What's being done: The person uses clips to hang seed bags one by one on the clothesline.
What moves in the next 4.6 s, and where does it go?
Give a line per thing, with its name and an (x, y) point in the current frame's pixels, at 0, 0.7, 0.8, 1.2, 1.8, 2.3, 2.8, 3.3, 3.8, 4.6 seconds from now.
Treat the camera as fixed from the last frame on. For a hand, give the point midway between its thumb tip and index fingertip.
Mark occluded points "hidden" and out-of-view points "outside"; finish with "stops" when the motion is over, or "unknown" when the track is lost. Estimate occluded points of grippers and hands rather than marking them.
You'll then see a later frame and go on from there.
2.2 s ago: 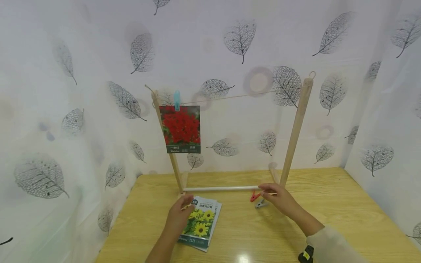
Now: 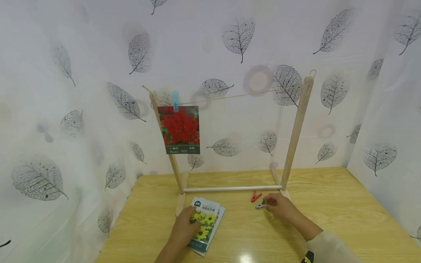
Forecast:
left hand: (198, 216) (200, 218) (200, 217) (199, 217) (198, 216) (197, 214) (196, 213) (194, 210) stops

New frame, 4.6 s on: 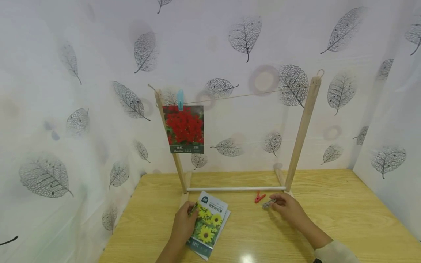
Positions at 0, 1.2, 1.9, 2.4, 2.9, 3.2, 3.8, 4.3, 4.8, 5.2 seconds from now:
yellow sunflower seed packet: (208, 222) (210, 220) (210, 216) (211, 213) (211, 211) (211, 209) (211, 206) (211, 204) (210, 200) (208, 198)
gray clothes clip: (268, 204) (269, 202) (270, 200) (270, 200) (270, 197) (270, 196) (271, 193) (272, 192) (271, 190) (271, 188)
left hand: (197, 208) (199, 205) (199, 203) (198, 201) (197, 198) (197, 197) (198, 194) (197, 192) (194, 188) (193, 186)
right hand: (270, 202) (271, 198) (271, 194) (272, 193) (272, 192) (272, 190) (272, 187) (273, 185) (272, 183) (272, 182)

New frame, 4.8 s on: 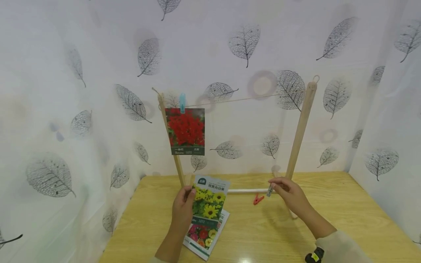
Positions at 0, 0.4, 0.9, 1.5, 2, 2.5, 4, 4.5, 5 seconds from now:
yellow sunflower seed packet: (210, 201) (209, 198) (208, 194) (210, 189) (211, 186) (210, 183) (207, 176) (206, 174) (207, 171)
gray clothes clip: (270, 191) (270, 189) (269, 186) (270, 182) (271, 179) (269, 173) (265, 166) (265, 164) (263, 161)
left hand: (195, 189) (193, 187) (193, 182) (195, 178) (195, 175) (194, 172) (191, 166) stops
right hand: (271, 184) (271, 183) (270, 180) (271, 177) (272, 174) (272, 168) (267, 159) (266, 158) (264, 155)

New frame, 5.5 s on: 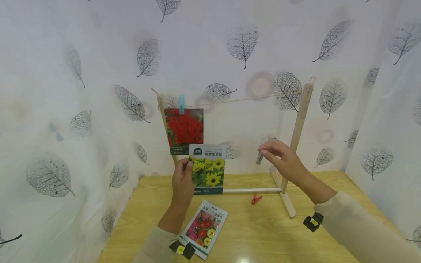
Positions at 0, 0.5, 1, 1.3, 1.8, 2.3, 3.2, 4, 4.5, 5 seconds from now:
yellow sunflower seed packet: (207, 169) (208, 167) (207, 162) (207, 160) (206, 156) (207, 153) (206, 148) (208, 143) stops
gray clothes clip: (260, 158) (259, 155) (257, 150) (256, 145) (252, 139) (250, 133) (239, 122) (230, 107) (223, 100) (217, 96)
left hand: (191, 162) (192, 159) (192, 155) (191, 152) (189, 149) (190, 146) (189, 141) (191, 136) stops
right hand: (260, 151) (260, 148) (259, 143) (258, 139) (253, 133) (251, 126) (240, 114) (231, 100) (225, 92) (219, 87)

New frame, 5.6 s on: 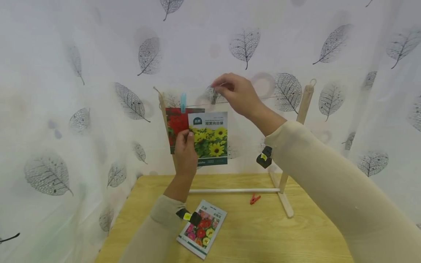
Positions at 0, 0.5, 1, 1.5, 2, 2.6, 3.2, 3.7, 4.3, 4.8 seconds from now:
gray clothes clip: (214, 96) (213, 100) (212, 103) stops
left hand: (192, 132) (193, 130) (194, 130) (193, 129) (194, 129) (193, 132) (191, 135) (190, 137) stops
right hand: (214, 87) (212, 92) (211, 96) (209, 98) (208, 99) (208, 101) (214, 97) (219, 101) (223, 105) (229, 110)

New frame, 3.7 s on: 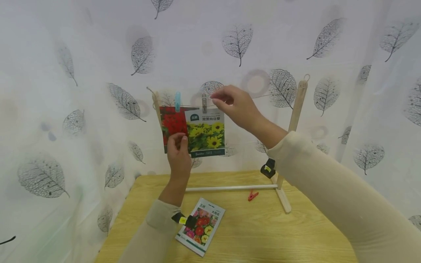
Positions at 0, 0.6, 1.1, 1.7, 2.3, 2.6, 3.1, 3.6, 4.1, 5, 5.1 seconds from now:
left hand: (185, 136) (186, 137) (186, 139) (187, 140) (189, 143) (189, 144) (190, 147) (191, 150) (191, 152) (192, 157) (192, 158)
right hand: (212, 99) (217, 103) (222, 108) (229, 114) (236, 118) (238, 121) (241, 127) (244, 133) (247, 137) (249, 147) (249, 149)

